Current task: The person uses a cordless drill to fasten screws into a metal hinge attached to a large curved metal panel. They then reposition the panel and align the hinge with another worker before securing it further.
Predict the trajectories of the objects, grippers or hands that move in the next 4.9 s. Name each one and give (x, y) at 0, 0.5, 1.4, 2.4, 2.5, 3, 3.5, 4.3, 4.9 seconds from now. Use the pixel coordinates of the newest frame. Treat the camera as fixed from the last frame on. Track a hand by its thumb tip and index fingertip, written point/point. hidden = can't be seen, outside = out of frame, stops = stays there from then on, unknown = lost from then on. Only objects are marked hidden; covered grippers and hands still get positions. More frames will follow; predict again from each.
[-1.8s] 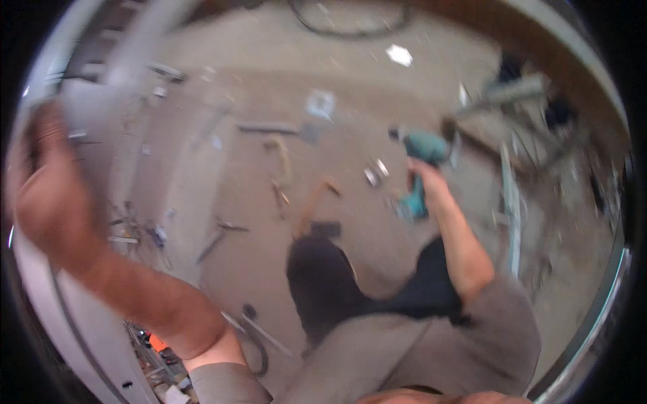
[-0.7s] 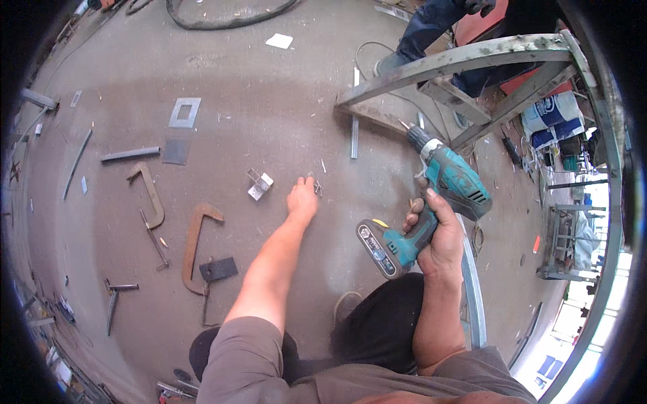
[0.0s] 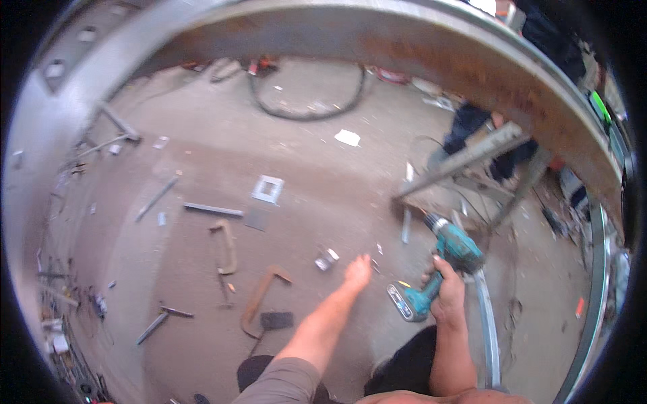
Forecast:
teal cordless drill: (455, 250) (423, 253) (404, 259) (419, 265) (424, 267) (432, 269) (446, 134) (461, 82) (477, 67)
small metal screw: hidden hidden (248, 227) (259, 267) (263, 280) (166, 167) (107, 34) (99, 30) (151, 51)
left hand: (367, 266)/(365, 260) (326, 215)/(327, 218) (216, 223)/(226, 216) (238, 253)/(237, 248) (241, 266)/(240, 259) (214, 187)/(248, 192) (100, 45)/outside (99, 46)/outside unknown
right hand: (436, 260)/(434, 261) (403, 274)/(404, 259) (383, 305)/(367, 274) (393, 315)/(376, 277) (395, 320)/(380, 276) (394, 327)/(370, 273) (414, 246)/(365, 167) (429, 214)/(385, 151) (470, 203)/(418, 116)

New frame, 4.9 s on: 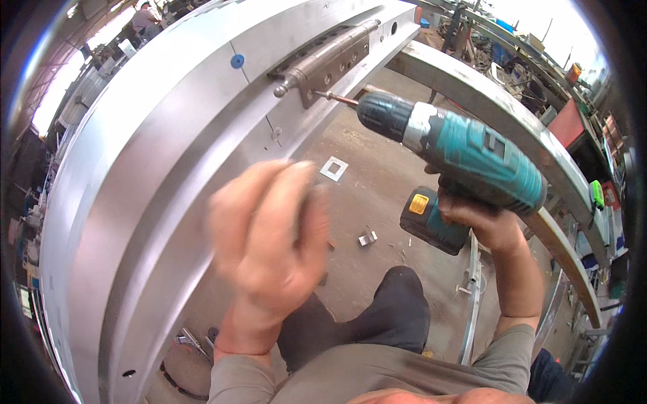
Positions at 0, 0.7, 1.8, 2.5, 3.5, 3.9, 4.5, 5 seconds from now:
teal cordless drill: (469, 158) (457, 161) (457, 160) (453, 162) (459, 160) (458, 162) (463, 154) (464, 152)
left hand: (318, 191)/(303, 157) (286, 128)/(252, 87) (274, 95)/(252, 86) (281, 92)/(251, 80) (283, 93)/(256, 79) (271, 99)/(256, 91) (284, 91)/(256, 76) (281, 94)/(255, 76)
right hand: (444, 211)/(437, 171) (430, 213)/(419, 202) (430, 206)/(425, 177) (428, 207)/(426, 178) (432, 213)/(428, 176) (431, 215)/(424, 180) (439, 206)/(434, 175) (438, 205)/(431, 175)

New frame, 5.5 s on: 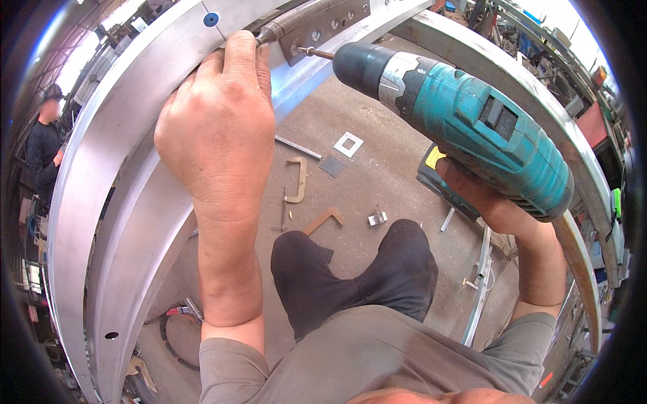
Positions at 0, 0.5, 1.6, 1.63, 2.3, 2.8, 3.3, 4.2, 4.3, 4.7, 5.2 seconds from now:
teal cordless drill: (473, 125) (473, 127) (470, 124) (470, 123) (468, 125) (466, 126) (465, 128) (461, 131) stops
left hand: (261, 49)/(243, 50) (258, 50)/(243, 48) (258, 49)/(242, 46) (259, 49)/(241, 46) (256, 50)/(239, 46) (257, 51)/(240, 47) (259, 50)/(240, 51) (259, 52)/(239, 38) (257, 52)/(240, 37) (259, 53)/(240, 39) (256, 51)/(240, 51)
right hand: (446, 179)/(439, 149) (443, 184)/(435, 155) (441, 182)/(435, 145) (441, 182)/(435, 145) (441, 182)/(432, 150) (436, 179)/(432, 155) (436, 183)/(433, 156) (442, 188)/(426, 156) (441, 185)/(425, 156) (436, 182)/(425, 165) (438, 178)/(426, 157)

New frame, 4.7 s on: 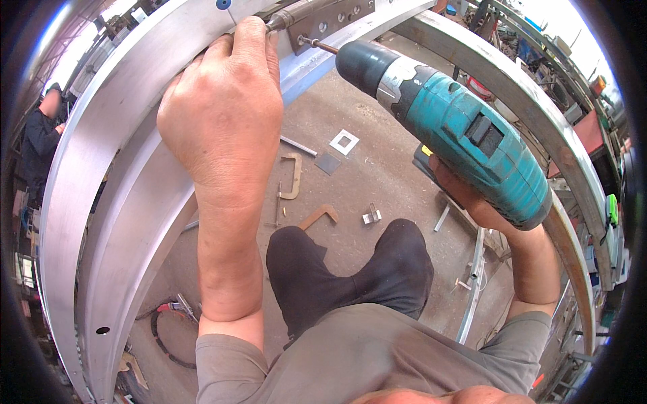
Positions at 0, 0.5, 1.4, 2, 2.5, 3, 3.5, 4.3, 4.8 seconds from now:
teal cordless drill: (462, 131) (462, 127) (461, 127) (456, 129) (448, 130) (448, 125) (447, 119) (440, 118) (436, 119)
right hand: (438, 180)/(428, 162) (440, 177)/(430, 155) (448, 174)/(426, 160) (440, 176)/(421, 154) (437, 172)/(420, 148) (436, 173)/(418, 144) (429, 171)/(417, 146) (422, 170)/(409, 137) (418, 169)/(402, 134)

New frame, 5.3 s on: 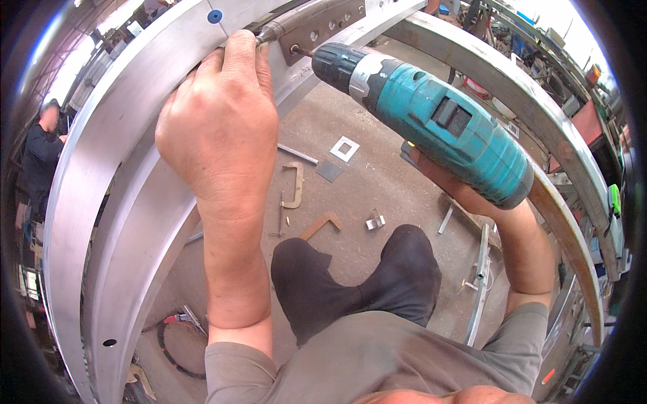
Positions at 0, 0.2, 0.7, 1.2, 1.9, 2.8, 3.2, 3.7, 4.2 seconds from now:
teal cordless drill: (437, 119) (436, 121) (399, 209) (389, 218) (457, 230) (455, 233) (407, 230) (415, 229) (426, 223)
small metal screw: hidden hidden hidden hidden hidden hidden hidden (315, 151) (326, 143)
left hand: (256, 52)/(242, 46) (254, 54)/(239, 48) (272, 71)/(226, 52) (276, 50)/(220, 55) (369, 220)/(364, 215) (397, 226)/(395, 222) (334, 185)/(334, 179) (301, 150)/(315, 141) (308, 130)/(326, 134)
right hand: (420, 168)/(413, 138) (420, 177)/(412, 146) (377, 233)/(377, 213) (375, 238)/(376, 224) (438, 226)/(440, 221) (437, 237)/(438, 230) (386, 245)/(389, 230) (381, 257)/(381, 232) (388, 257)/(386, 222)

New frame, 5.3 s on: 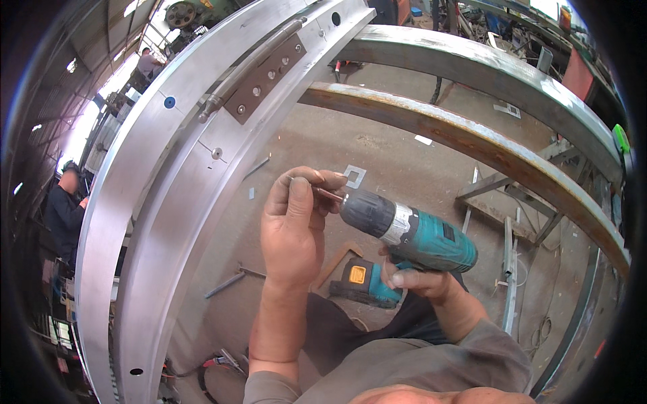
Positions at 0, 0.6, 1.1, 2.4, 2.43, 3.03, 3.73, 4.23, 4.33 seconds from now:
teal cordless drill: (423, 239) (420, 131) (415, 115) (419, 102) (419, 102) (418, 101) (418, 111) stops
small metal screw: (296, 180) (290, 73) (278, 75) stops
left hand: (296, 183)/(316, 173) (234, 130)/(204, 91) (242, 131)/(202, 102) (239, 130)/(205, 107) (239, 129)/(205, 107) (244, 126)/(202, 102) (235, 131)/(201, 111) (242, 125)/(198, 102) (243, 126)/(199, 104)
right hand: (393, 279)/(383, 250) (389, 175)/(384, 152) (384, 166)/(377, 143) (388, 160)/(390, 156) (388, 160)/(390, 156) (387, 162)/(388, 156) (385, 167)/(382, 157) stops

